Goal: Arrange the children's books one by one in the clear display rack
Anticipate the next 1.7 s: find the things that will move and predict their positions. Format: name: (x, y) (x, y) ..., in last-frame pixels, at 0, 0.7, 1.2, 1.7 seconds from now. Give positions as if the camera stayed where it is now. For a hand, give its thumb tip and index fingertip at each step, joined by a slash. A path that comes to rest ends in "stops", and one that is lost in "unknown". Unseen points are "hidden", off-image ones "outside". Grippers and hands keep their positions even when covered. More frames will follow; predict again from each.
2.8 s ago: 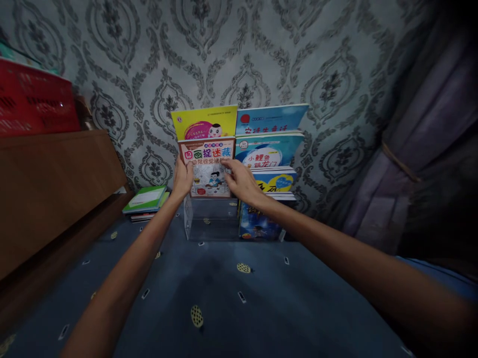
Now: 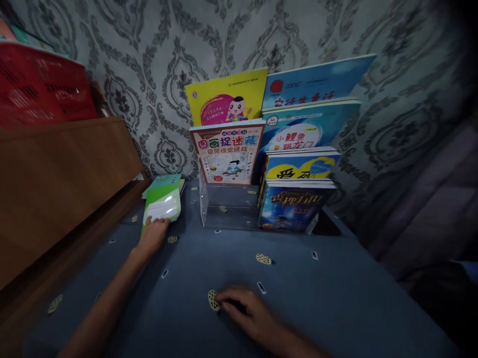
green book with white panel: (162, 209) (195, 274) (210, 278) (287, 296)
left hand: (162, 226)/(169, 224) (184, 247)/(181, 239) (188, 256)/(182, 252) (234, 290)/(232, 289)
right hand: (220, 302)/(211, 307) (237, 275)/(230, 271) (248, 268)/(240, 261) (318, 267)/(305, 258)

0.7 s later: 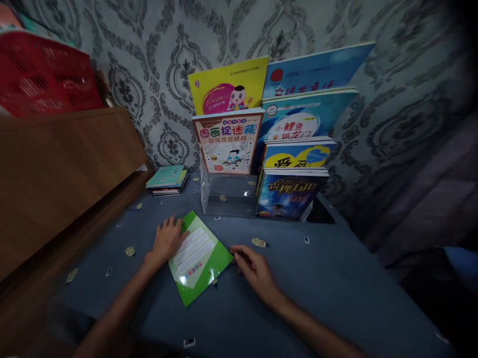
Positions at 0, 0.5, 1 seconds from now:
green book with white panel: (196, 256) (209, 258) (278, 273)
left hand: (186, 231)/(183, 224) (189, 238)/(183, 236) (230, 267)/(228, 267)
right hand: (233, 253)/(227, 251) (244, 248)/(237, 243) (308, 249)/(298, 241)

